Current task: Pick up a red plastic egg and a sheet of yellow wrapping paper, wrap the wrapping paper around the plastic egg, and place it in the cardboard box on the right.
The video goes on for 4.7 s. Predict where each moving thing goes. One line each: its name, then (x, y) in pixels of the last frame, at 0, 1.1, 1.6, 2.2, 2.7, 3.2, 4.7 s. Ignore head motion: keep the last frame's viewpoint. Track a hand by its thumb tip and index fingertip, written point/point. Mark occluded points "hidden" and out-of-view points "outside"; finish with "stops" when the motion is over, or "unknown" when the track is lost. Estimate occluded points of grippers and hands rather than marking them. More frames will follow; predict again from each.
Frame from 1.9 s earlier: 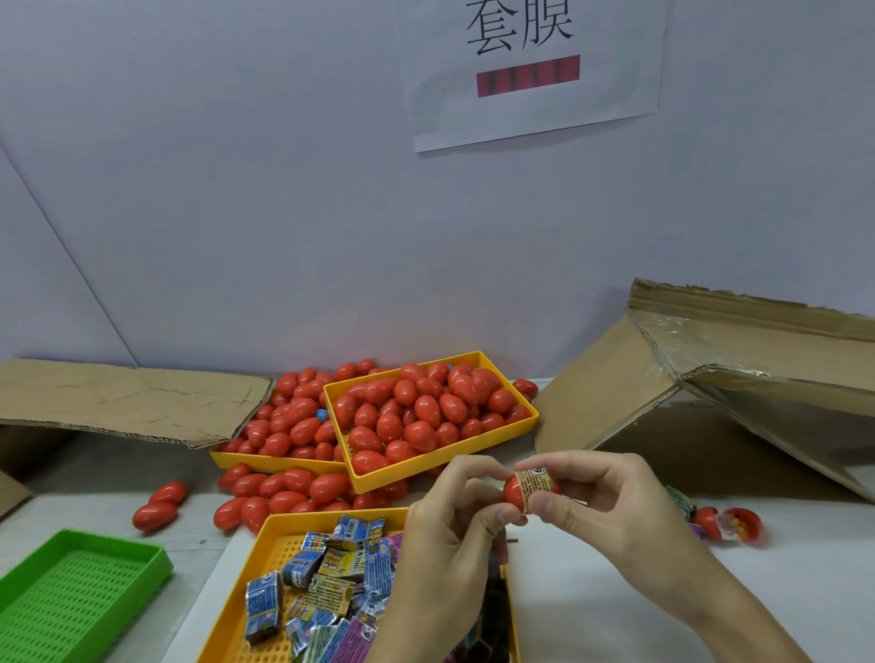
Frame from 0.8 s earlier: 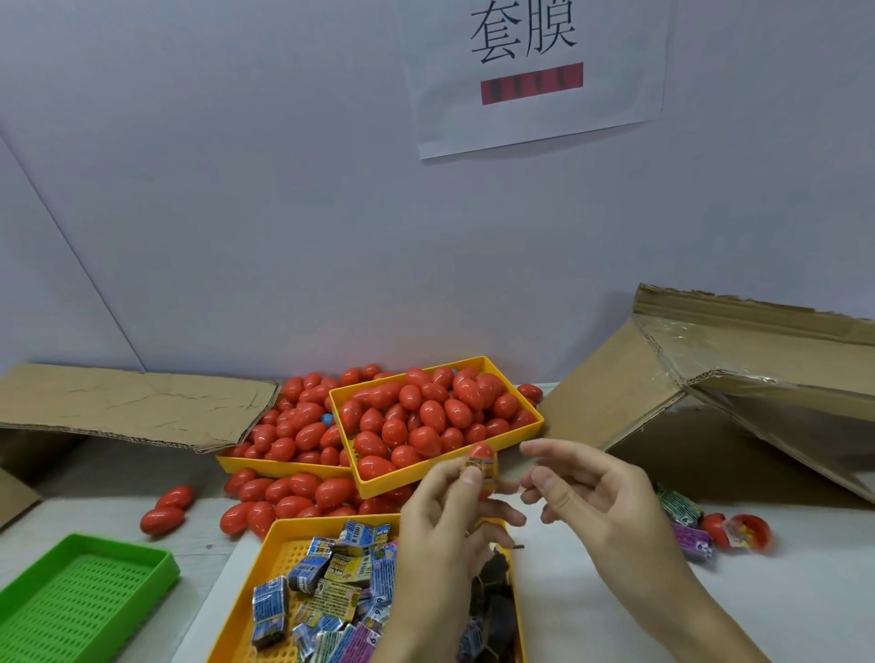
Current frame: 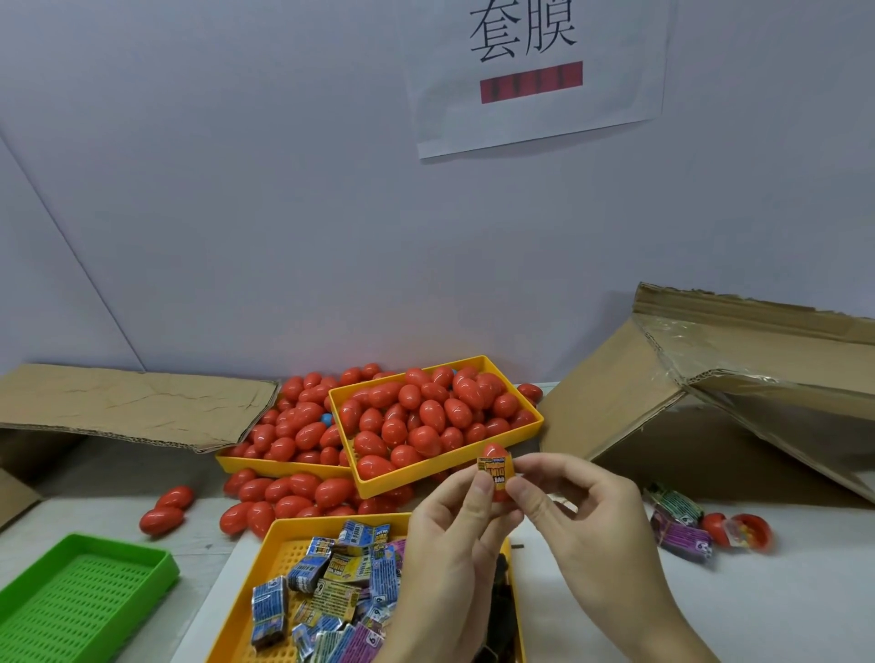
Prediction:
red plastic egg: (495, 473) (525, 482) (520, 474) (522, 476) (475, 455) (481, 507) (449, 517)
yellow printed wrapper sleeve: (495, 474) (526, 479) (523, 471) (527, 471) (554, 464) (538, 483) (513, 503)
left hand: (496, 482)/(518, 474) (534, 513)/(507, 466) (516, 500)/(510, 475) (524, 513)/(510, 466) (477, 468)/(465, 440) (471, 504)/(480, 493) (502, 489)/(503, 503)
right hand: (511, 490)/(505, 471) (532, 493)/(520, 450) (543, 497)/(528, 448) (530, 491)/(524, 435) (561, 465)/(560, 413) (539, 481)/(508, 469) (511, 494)/(518, 496)

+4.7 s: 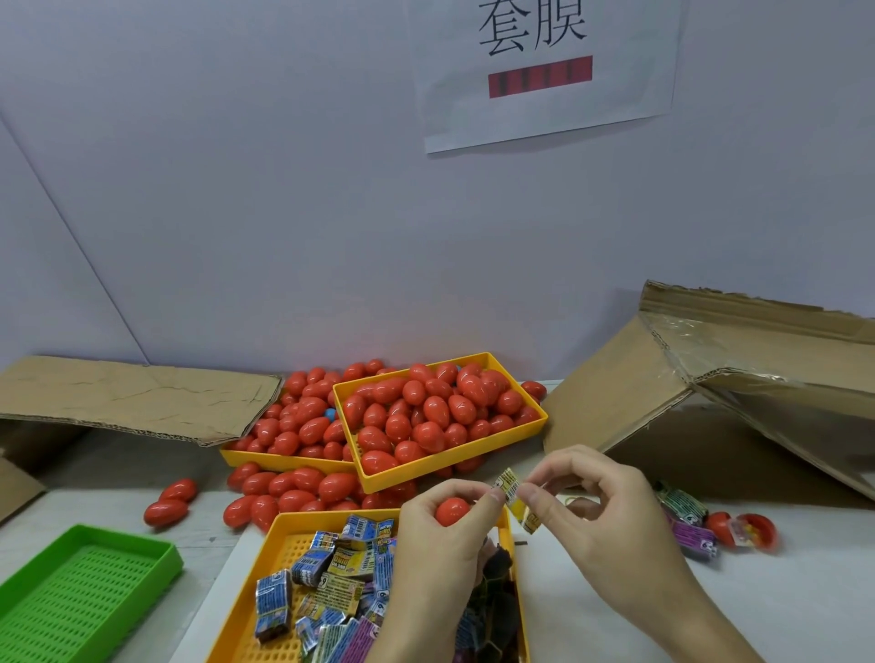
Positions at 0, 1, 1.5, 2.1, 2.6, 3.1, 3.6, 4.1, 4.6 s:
red plastic egg: (454, 513) (466, 500) (508, 488) (507, 483) (504, 483) (504, 484) (507, 487) (511, 492) (514, 493)
yellow printed wrapper sleeve: (518, 499) (557, 482) (556, 471) (537, 471) (535, 470) (538, 473) (546, 477) (542, 484) (539, 484)
left hand: (507, 485)/(508, 499) (498, 482)/(494, 487) (528, 494)/(514, 465) (536, 499)/(508, 467) (534, 497)/(507, 463) (536, 497)/(508, 464) (536, 501)/(509, 465) (544, 511)/(519, 475) (549, 516)/(523, 474)
right hand: (516, 490)/(523, 492) (555, 459)/(550, 466) (561, 447)/(547, 452) (556, 471)/(535, 460) (541, 484)/(533, 468) (550, 487)/(539, 463) (560, 483)/(547, 471) (552, 490)/(541, 472) (558, 492)/(540, 474)

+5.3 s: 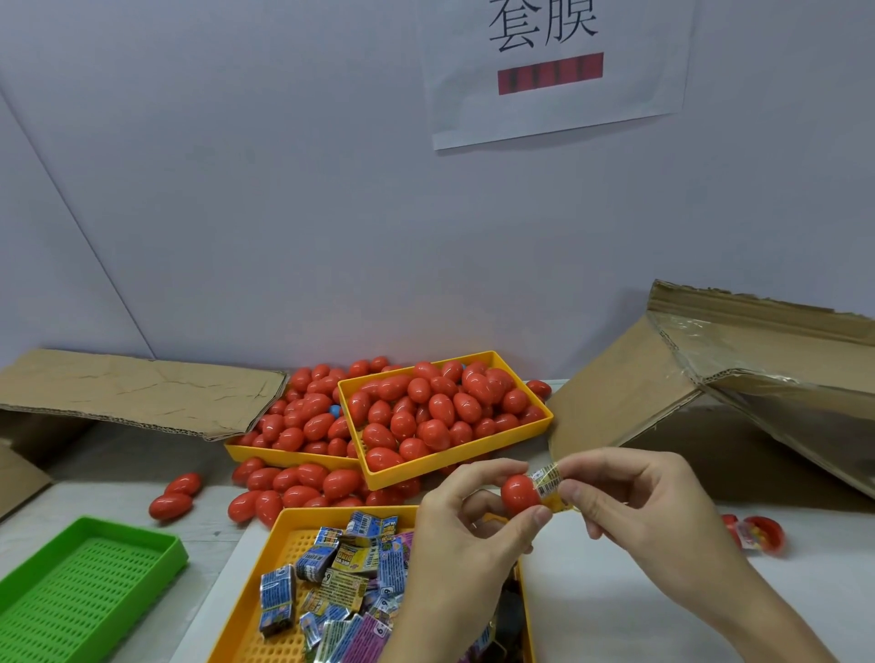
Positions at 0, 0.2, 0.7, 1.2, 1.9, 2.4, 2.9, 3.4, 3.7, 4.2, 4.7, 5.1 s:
red plastic egg: (524, 492) (520, 491) (520, 479) (524, 475) (532, 477) (534, 467) (508, 461) (508, 470) (503, 472) (511, 460) (519, 477) (528, 502)
yellow printed wrapper sleeve: (548, 485) (546, 484) (538, 468) (538, 471) (545, 475) (537, 464) (507, 461) (498, 459) (495, 465) (511, 460) (521, 475) (531, 500)
left hand: (552, 515)/(531, 468) (554, 512)/(538, 459) (539, 495)/(530, 459) (532, 493)/(521, 456) (543, 505)/(525, 457) (540, 504)/(525, 461) (516, 483)/(519, 457) (517, 482)/(528, 467) (511, 474)/(528, 464) (527, 471)/(535, 469) (531, 473)/(540, 485) (539, 498)/(555, 497)
right hand: (567, 493)/(546, 474) (566, 497)/(547, 478) (553, 499)/(533, 462) (545, 499)/(533, 449) (550, 494)/(527, 466) (543, 493)/(531, 461) (528, 510)/(532, 463) (506, 500)/(511, 462) (501, 505)/(510, 466) (509, 493)/(522, 461) (517, 517)/(527, 420) (516, 530)/(509, 454)

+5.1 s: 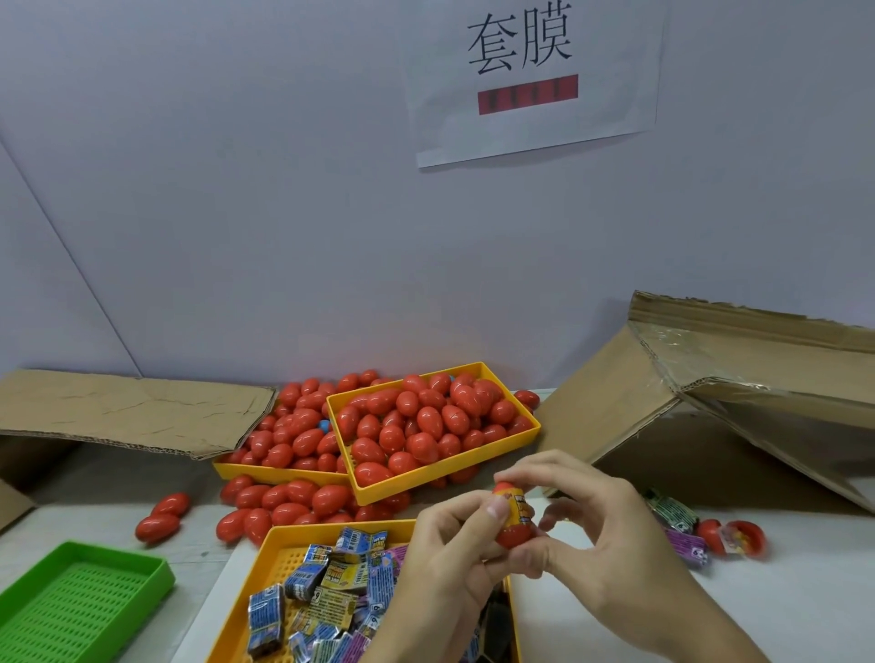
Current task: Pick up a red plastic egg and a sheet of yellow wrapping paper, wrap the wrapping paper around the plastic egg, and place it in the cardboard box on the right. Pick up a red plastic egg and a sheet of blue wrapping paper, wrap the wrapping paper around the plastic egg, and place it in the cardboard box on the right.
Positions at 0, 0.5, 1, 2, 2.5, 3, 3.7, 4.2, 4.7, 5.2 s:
red plastic egg: (511, 514) (510, 524) (509, 481) (490, 472) (744, 361) hidden hidden hidden hidden hidden
yellow printed wrapper sleeve: (514, 513) (514, 522) (507, 477) (490, 473) (746, 359) hidden hidden hidden hidden hidden
red plastic egg: hidden hidden hidden hidden hidden hidden (409, 401) (495, 491) (507, 488) (399, 471)
left hand: (521, 510)/(539, 509) (526, 523)/(538, 514) (508, 505)/(542, 513) (504, 491)/(499, 482) (728, 326)/(666, 320) (483, 492)/(502, 502) (443, 423)/(425, 411) (497, 486)/(490, 466) (515, 511)/(497, 476) (385, 471)/(423, 460)
right hand: (500, 543)/(492, 468) (501, 547)/(486, 483) (505, 514)/(510, 435) (520, 487)/(513, 451) (542, 475)/(551, 472) (555, 490)/(535, 481) (533, 511)/(517, 506) (526, 497)/(512, 487) (522, 491)/(513, 462) (555, 472)/(530, 464)

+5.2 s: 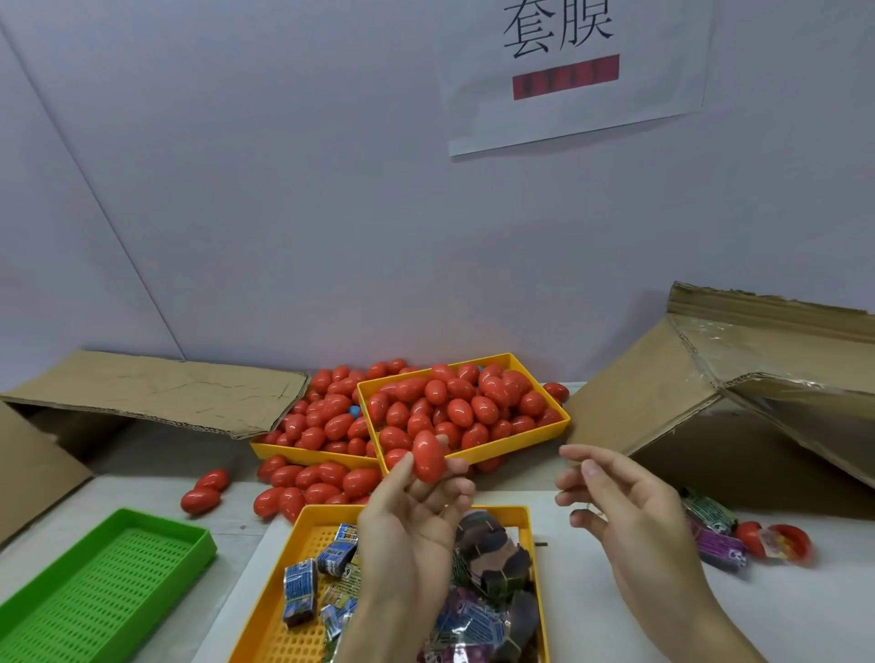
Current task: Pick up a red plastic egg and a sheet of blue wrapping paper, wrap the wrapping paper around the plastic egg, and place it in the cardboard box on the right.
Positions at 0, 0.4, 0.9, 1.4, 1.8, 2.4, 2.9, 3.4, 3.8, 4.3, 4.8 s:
red plastic egg: (428, 457) (347, 468) (350, 469) (412, 480) (506, 527) (489, 517) (484, 515) (500, 525) (491, 521) (486, 517) (499, 525)
blue printed wrapper sleeve: hidden hidden hidden (528, 485) (581, 499) (544, 503) (540, 505) (553, 503) (552, 498) (547, 504) (548, 517)
left hand: (415, 456)/(451, 447) (335, 455)/(368, 440) (343, 453)/(375, 446) (401, 465)/(425, 456) (553, 496)/(556, 516) (538, 489)/(546, 504) (531, 486)/(539, 508) (553, 501)/(564, 526) (533, 495)/(546, 493) (540, 496)/(524, 497) (541, 504)/(536, 511)
right hand: (585, 465)/(560, 456) (485, 500)/(466, 504) (365, 589)/(417, 560) (534, 489)/(527, 495) (570, 509)/(567, 514) (562, 511)/(554, 502) (562, 516)/(555, 502) (574, 480)/(546, 499) (571, 511)/(550, 489) (571, 518)/(540, 507) (543, 501)/(531, 515)

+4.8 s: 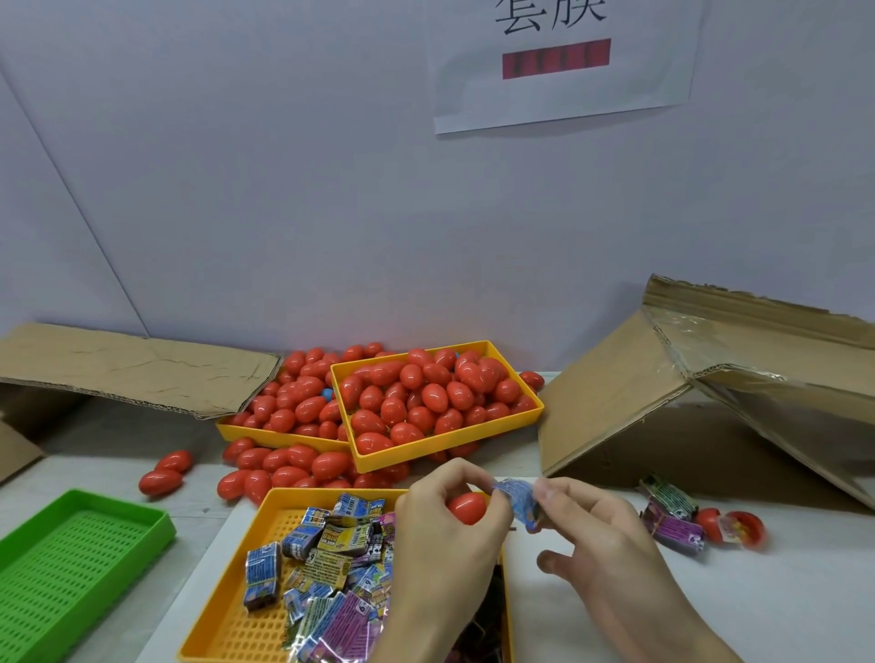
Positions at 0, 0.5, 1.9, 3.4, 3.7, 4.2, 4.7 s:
red plastic egg: (469, 509) (474, 512) (478, 517) (468, 517) (444, 495) (490, 502) (480, 511)
blue printed wrapper sleeve: (518, 502) (539, 475) (540, 488) (527, 498) (542, 477) (544, 466) (527, 489)
left hand: (511, 488)/(506, 495) (531, 491)/(518, 458) (535, 494)/(537, 488) (519, 493)/(532, 494) (501, 472)/(498, 473) (518, 507)/(528, 477) (521, 490)/(531, 493)
right hand: (514, 486)/(501, 499) (547, 477)/(534, 489) (545, 464)/(522, 487) (531, 490)/(511, 496) (557, 470)/(532, 467) (563, 462)/(523, 456) (536, 482)/(499, 484)

